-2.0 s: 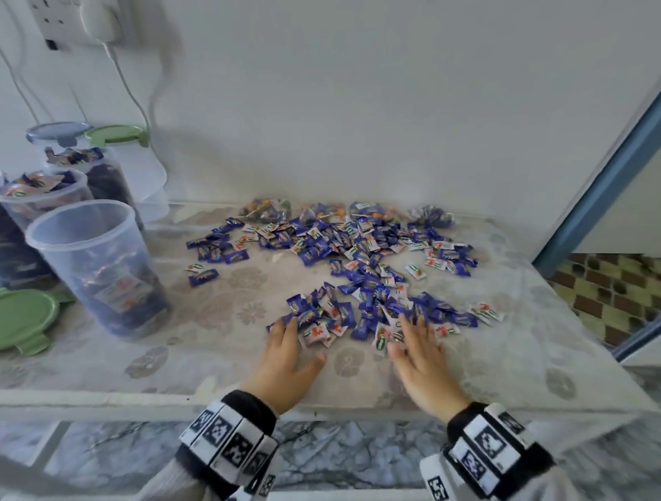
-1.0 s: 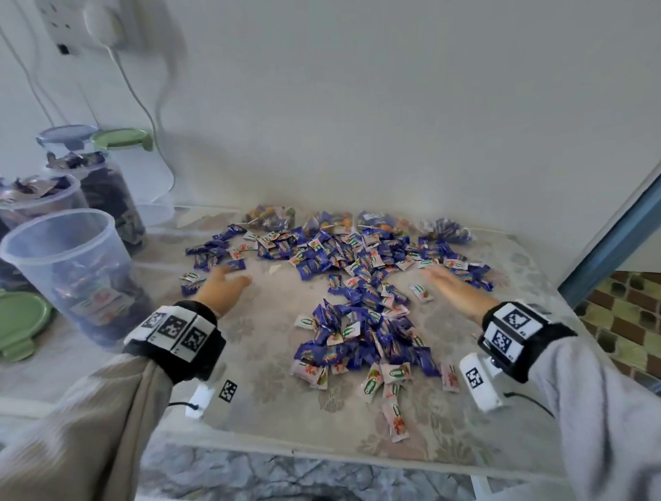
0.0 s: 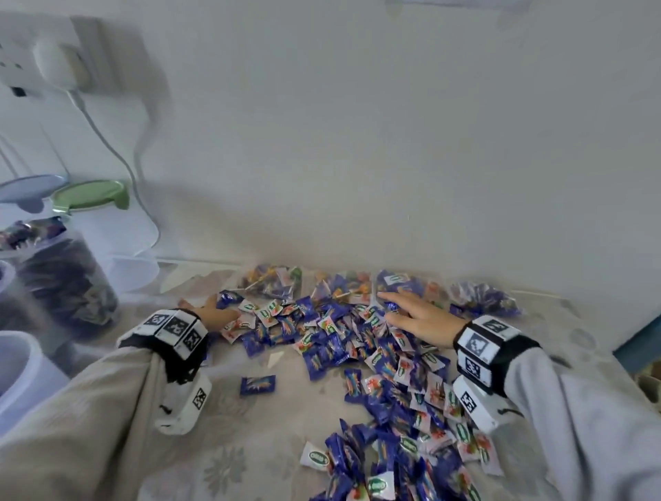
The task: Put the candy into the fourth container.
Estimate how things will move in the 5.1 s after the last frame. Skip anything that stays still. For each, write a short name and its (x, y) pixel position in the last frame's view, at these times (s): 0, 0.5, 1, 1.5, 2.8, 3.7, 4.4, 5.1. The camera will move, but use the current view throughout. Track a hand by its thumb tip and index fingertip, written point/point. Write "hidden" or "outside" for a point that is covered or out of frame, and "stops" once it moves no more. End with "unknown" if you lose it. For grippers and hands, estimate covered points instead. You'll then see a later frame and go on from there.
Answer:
pile of wrapped candies: (377, 382) (357, 400) (355, 403) (352, 411) (366, 423) (376, 441) (390, 432) (387, 444)
left hand: (236, 312)/(210, 291) (304, 346)/(303, 340) (242, 300)/(227, 290) (257, 320)/(252, 324) (340, 375)/(327, 345) (335, 385)/(317, 353) (414, 357)/(404, 329) (356, 355)/(351, 339)
right hand: (380, 316)/(373, 294) (344, 402)/(324, 394) (295, 342)/(286, 316) (305, 381)/(300, 385) (366, 377)/(362, 345) (389, 377)/(383, 344) (435, 326)/(440, 321) (504, 387)/(503, 362)

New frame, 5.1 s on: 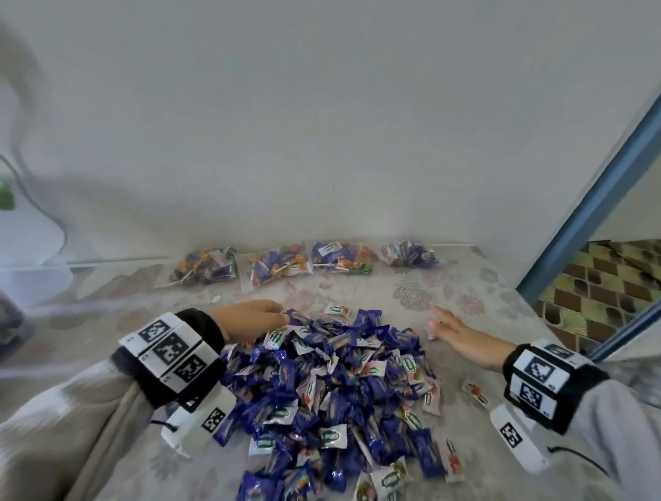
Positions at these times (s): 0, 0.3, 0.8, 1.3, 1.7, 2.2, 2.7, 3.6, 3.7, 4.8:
pile of wrapped candies: (330, 393) (329, 400) (328, 400) (322, 405) (270, 422) stops
handful of wrapped candies: hidden hidden hidden (260, 343) (160, 333) outside hidden hidden hidden hidden
handful of wrapped candies: hidden hidden hidden (368, 340) (362, 329) (254, 342) (88, 331) outside outside hidden
left hand: (291, 318)/(287, 307) (324, 376)/(303, 318) (317, 388)/(305, 344) (272, 341)/(259, 345) (162, 313)/(155, 329) outside outside outside outside (253, 499)/(215, 438)
right hand: (424, 322)/(424, 304) (360, 379)/(358, 324) (338, 382)/(334, 341) (353, 336)/(350, 343) (347, 322)/(344, 327) (246, 326)/(243, 329) (77, 306)/(63, 315) outside outside outside/(342, 457)

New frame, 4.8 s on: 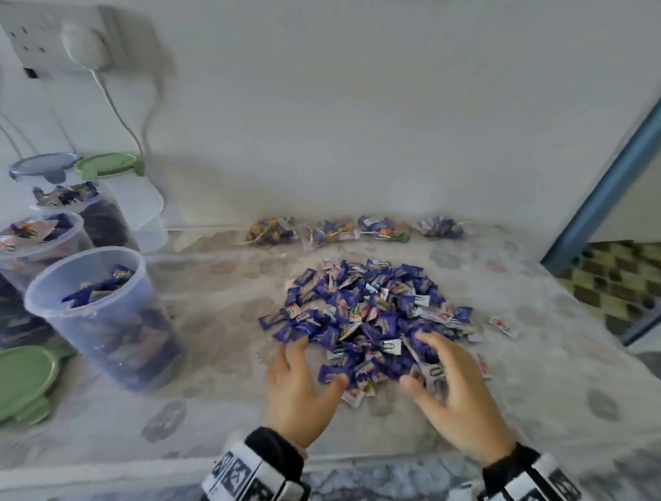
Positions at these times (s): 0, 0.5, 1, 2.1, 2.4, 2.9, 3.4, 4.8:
pile of wrapped candies: (367, 315) (382, 315) (383, 312) (327, 318) stops
handful of wrapped candies: hidden hidden (350, 353) (126, 265) (74, 273) hidden hidden hidden
handful of wrapped candies: hidden hidden (443, 349) (359, 331) (289, 331) (208, 292) (62, 195) (80, 285)
left hand: (344, 363)/(310, 331) (395, 364)/(355, 316) (374, 359)/(361, 338) (104, 265)/(115, 257) (65, 257)/(93, 255) (79, 276)/(108, 241) (72, 316)/(65, 242) (45, 322)/(66, 249)
right hand: (397, 378)/(409, 333) (418, 393)/(430, 320) (420, 362)/(423, 347) (337, 331)/(344, 322) (268, 332)/(278, 320) (187, 288)/(194, 282) (45, 187)/(38, 194) (63, 299)/(55, 305)

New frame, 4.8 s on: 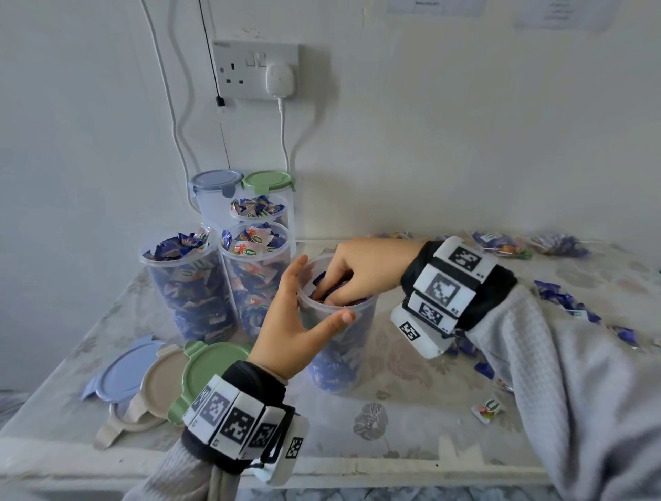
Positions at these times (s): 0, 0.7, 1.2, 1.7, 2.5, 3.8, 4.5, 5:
pile of wrapped candies: (563, 305) (563, 305) (530, 331) (523, 336) (496, 353) stops
handful of wrapped candies: hidden hidden hidden (492, 315) (399, 213) hidden hidden hidden
handful of wrapped candies: hidden hidden hidden (550, 303) (478, 254) (358, 252) (344, 273) hidden
left hand: (358, 316)/(307, 254) (546, 361)/(531, 290) (531, 359)/(490, 300) (493, 319)/(489, 313) (388, 203)/(396, 212) (303, 224)/(305, 219) (364, 310)/(307, 262) (356, 312)/(305, 263)
right hand: (324, 298)/(309, 303) (515, 321)/(490, 297) (562, 353)/(527, 304) (543, 308)/(531, 302) (462, 260)/(460, 258) (352, 264)/(342, 253) (353, 276)/(338, 260) (352, 277)/(341, 259)

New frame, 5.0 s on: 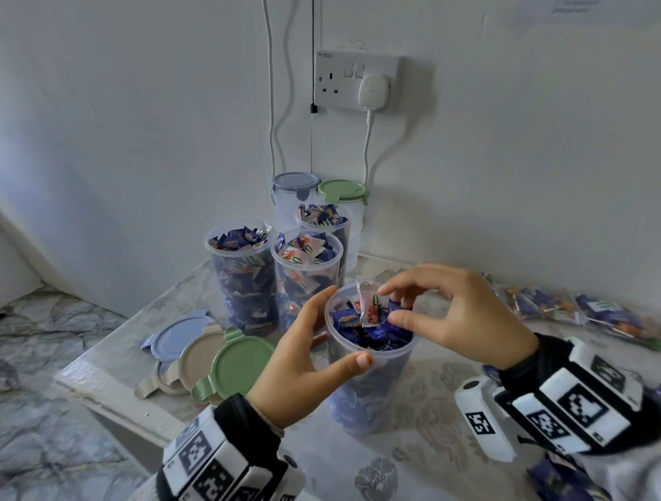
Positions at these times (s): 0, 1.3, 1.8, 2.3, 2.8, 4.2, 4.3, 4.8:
clear plastic container with candy: (367, 370) (367, 370) (370, 366) (368, 329) (276, 137) (266, 216) stops
left hand: (375, 360)/(342, 286) (371, 358)/(346, 289) (405, 375)/(356, 294) (400, 302)/(338, 237) (266, 21)/(249, 9) (244, 217)/(245, 201) (244, 216)/(245, 202) (244, 207)/(267, 182)
right hand: (387, 316)/(380, 294) (379, 312)/(357, 304) (405, 332)/(391, 291) (434, 264)/(394, 216) (333, 25)/(318, 12) (333, 213)/(328, 203) (335, 214)/(329, 204) (336, 205)/(343, 191)

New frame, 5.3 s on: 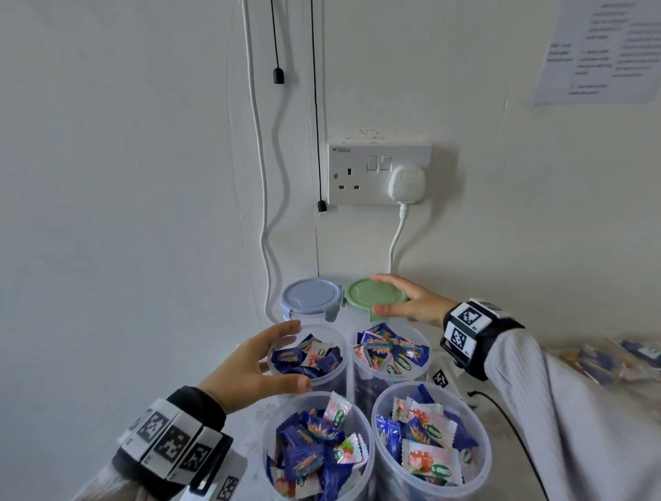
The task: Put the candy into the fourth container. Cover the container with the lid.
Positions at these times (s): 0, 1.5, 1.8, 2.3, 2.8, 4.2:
empty clear plastic container: (370, 320) outside outside hidden hidden hidden
green lid with tabs: (375, 293) outside outside outside outside outside
left hand: (309, 388)/(305, 322) outside outside outside outside outside
right hand: (372, 306)/(368, 277) outside outside outside outside outside

